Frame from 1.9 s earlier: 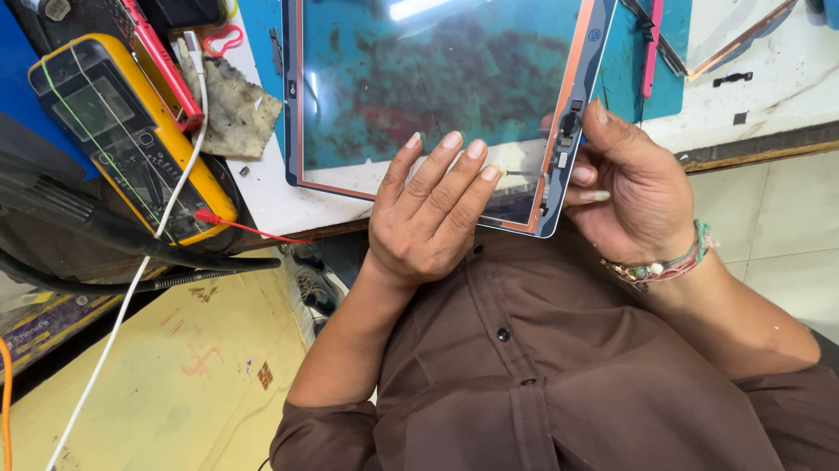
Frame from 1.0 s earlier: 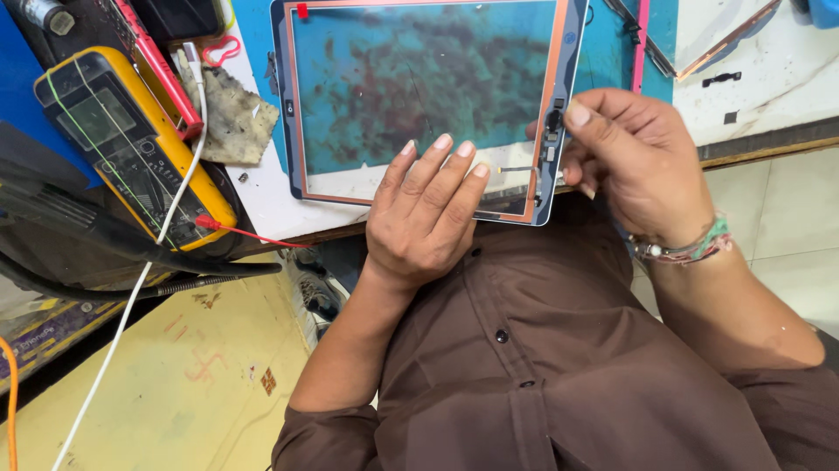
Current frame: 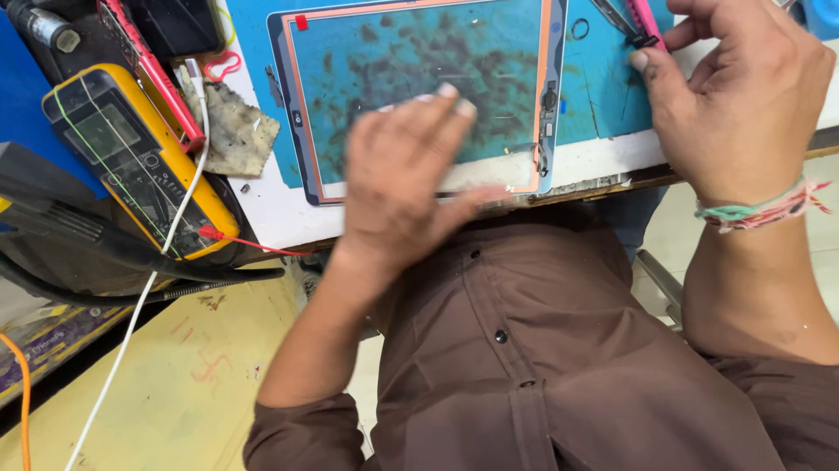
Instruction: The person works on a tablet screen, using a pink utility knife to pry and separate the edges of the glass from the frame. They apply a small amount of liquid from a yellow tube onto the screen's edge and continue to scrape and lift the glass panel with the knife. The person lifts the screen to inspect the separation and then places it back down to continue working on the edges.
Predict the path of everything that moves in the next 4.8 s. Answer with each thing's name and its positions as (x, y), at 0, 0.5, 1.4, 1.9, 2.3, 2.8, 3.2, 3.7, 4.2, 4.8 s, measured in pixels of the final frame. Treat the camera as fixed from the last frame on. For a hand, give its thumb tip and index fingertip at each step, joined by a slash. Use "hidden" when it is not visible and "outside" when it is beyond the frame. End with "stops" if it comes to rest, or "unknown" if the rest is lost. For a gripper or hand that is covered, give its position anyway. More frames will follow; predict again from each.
pink utility knife: (645, 18) (721, 47) (693, 168) (705, 154) (726, 140) (704, 135) (721, 141) (637, 153) (586, 164) (575, 158)
small yellow glue tube: hidden hidden (659, 147) (679, 118) (697, 102) (669, 103) (689, 96) (664, 112) (727, 91) (662, 111)
right hand: (671, 70)/(686, 33) (730, 57)/(738, 45) (628, 154)/(654, 121) (656, 122)/(673, 115) (676, 113)/(698, 92) (653, 105)/(694, 112) (666, 97)/(710, 117) (659, 121)/(722, 96) (711, 107)/(722, 91) (653, 114)/(666, 102)

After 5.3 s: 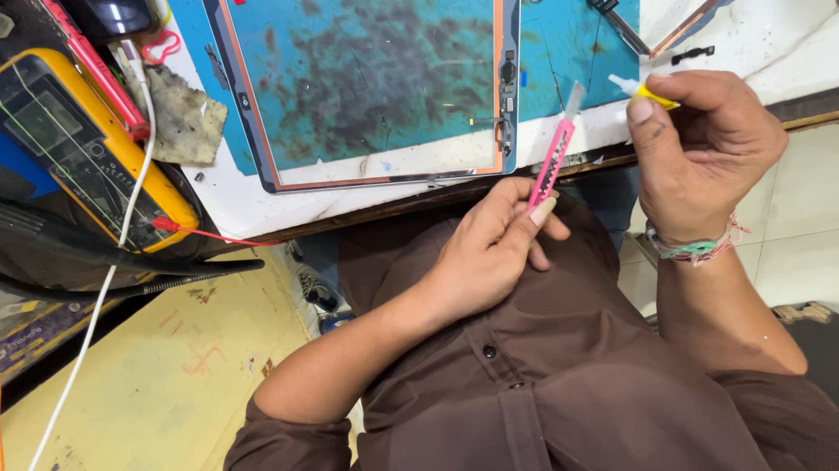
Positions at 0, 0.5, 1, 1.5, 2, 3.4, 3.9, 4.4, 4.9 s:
pink utility knife: (554, 157) (549, 164) (554, 163) (555, 165) (557, 163) (581, 176) stops
small yellow glue tube: (652, 96) (620, 101) (607, 104) (695, 76) (737, 43) (778, 38) stops
left hand: (542, 209)/(553, 201) (543, 205)/(556, 208) (548, 204)/(560, 207) (548, 204)/(560, 206) (548, 206)/(561, 206) (499, 151)/(491, 104) (497, 138)/(503, 89) stops
right hand: (644, 99)/(659, 84) (615, 99)/(623, 90) (603, 100)/(611, 89) (696, 89)/(713, 76) (746, 79)/(758, 53) (558, 164)/(564, 138) (558, 165)/(558, 141) stops

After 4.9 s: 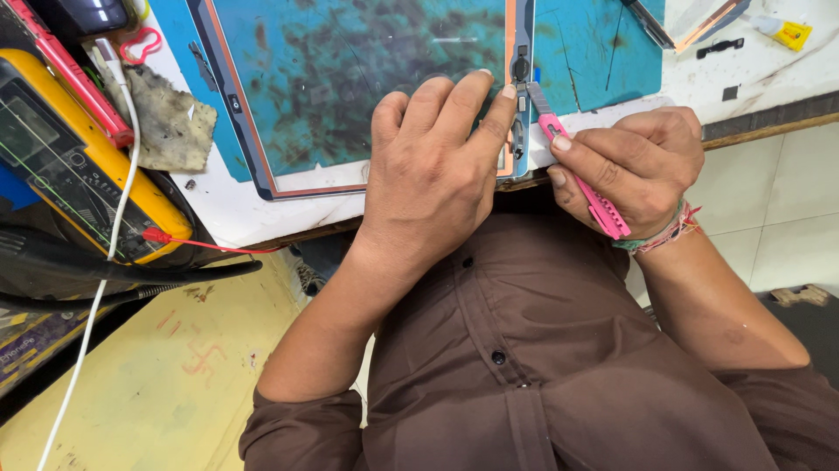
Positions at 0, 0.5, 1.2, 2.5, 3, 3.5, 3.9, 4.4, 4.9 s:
pink utility knife: (582, 175) (580, 175) (579, 177) (597, 175) (592, 176) (584, 175) (588, 178) (614, 173) (616, 174)
right hand: (551, 167)/(555, 145) (550, 167)/(552, 144) (550, 168)/(550, 146) (567, 166)/(575, 144) (562, 167)/(569, 144) (555, 165)/(559, 140) (565, 166)/(572, 145) (582, 160)/(599, 137) (583, 161)/(600, 138)

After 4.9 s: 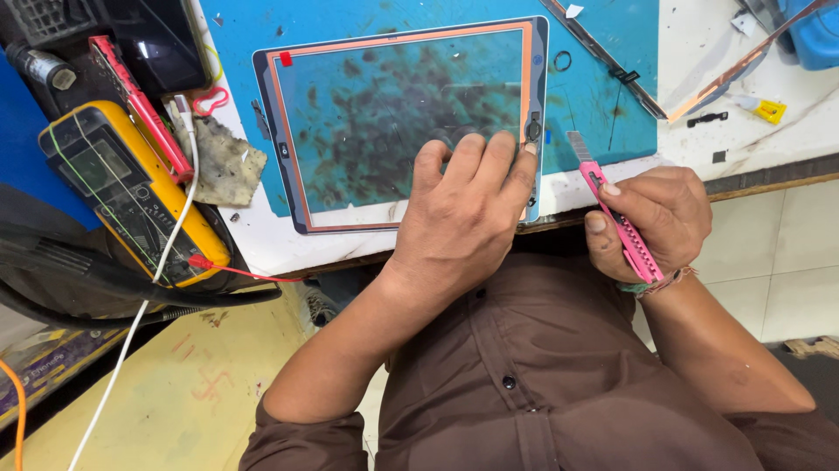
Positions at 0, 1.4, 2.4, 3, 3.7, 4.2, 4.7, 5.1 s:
pink utility knife: (619, 220) (654, 209) (584, 207) (593, 218) (591, 222) (598, 220) (744, 182) (760, 136)
small yellow glue tube: (767, 110) (767, 110) (767, 110) (767, 110) (767, 110) (767, 110) (767, 110) (692, 156)
right hand: (588, 207)/(604, 187) (628, 192)/(644, 161) (562, 193)/(560, 170) (570, 202)/(569, 181) (567, 203)/(564, 187) (570, 203)/(576, 183) (703, 160)/(715, 142) (739, 149)/(740, 127)

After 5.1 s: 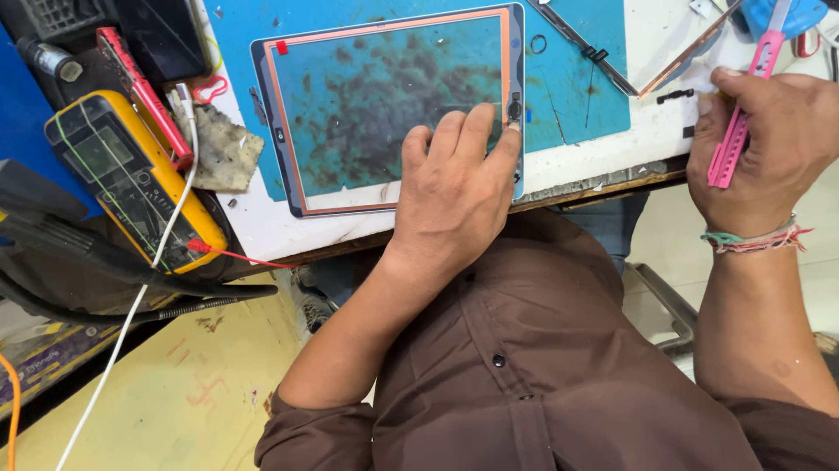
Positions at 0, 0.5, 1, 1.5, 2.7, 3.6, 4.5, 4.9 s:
pink utility knife: (745, 107) (711, 185) (586, 231) (625, 199) (787, 112) stops
small yellow glue tube: (669, 121) (594, 170) (526, 214) (374, 248) (379, 187) (381, 185) (388, 186) (383, 182)
left hand: (504, 167)/(513, 121) (555, 216)/(562, 171) (524, 223)/(522, 188) (392, 236)/(372, 221) (396, 177)/(376, 157) stops
right hand: (725, 122)/(725, 99) (666, 160)/(695, 155) (535, 220)/(567, 207) (600, 175)/(627, 142) (748, 108)/(794, 89) (772, 79)/(811, 62) (608, 89)/(624, 60) outside

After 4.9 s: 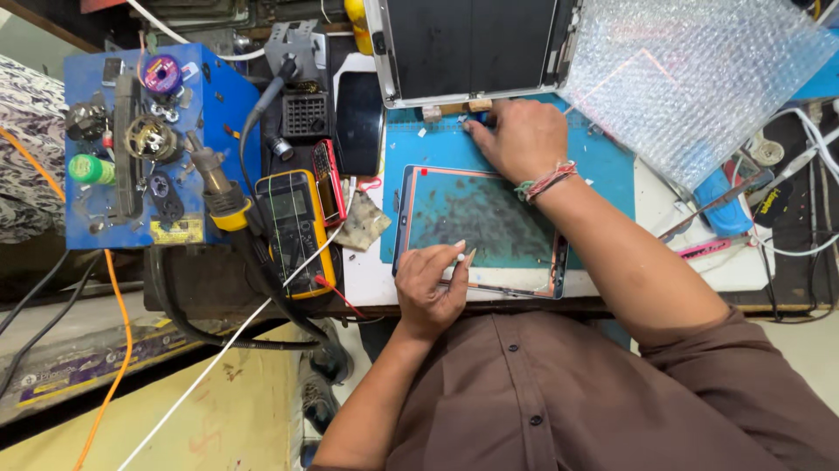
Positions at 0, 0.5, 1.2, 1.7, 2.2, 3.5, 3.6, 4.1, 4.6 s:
small yellow glue tube: (459, 259) (461, 259) (461, 263) (504, 242) (519, 235) hidden hidden (149, 246) (126, 211)
small blue tube cap: (482, 118) hidden hidden (535, 213) (529, 230) hidden hidden (131, 234) (140, 190)
left hand: (465, 259)/(461, 245) (467, 260)/(464, 245) (469, 262)/(464, 246) (507, 247)/(507, 224) (522, 241)/(524, 220) (520, 230)/(525, 215) (515, 230)/(520, 217) (172, 236)/(138, 234) (134, 214)/(118, 202)
right hand: (467, 125)/(491, 121) (480, 121)/(492, 119) (498, 132)/(509, 138) (546, 210)/(535, 200) (541, 233)/(533, 217) (523, 223)/(542, 223) (515, 219)/(537, 224) (577, 265)/(571, 262) (614, 277)/(612, 274)

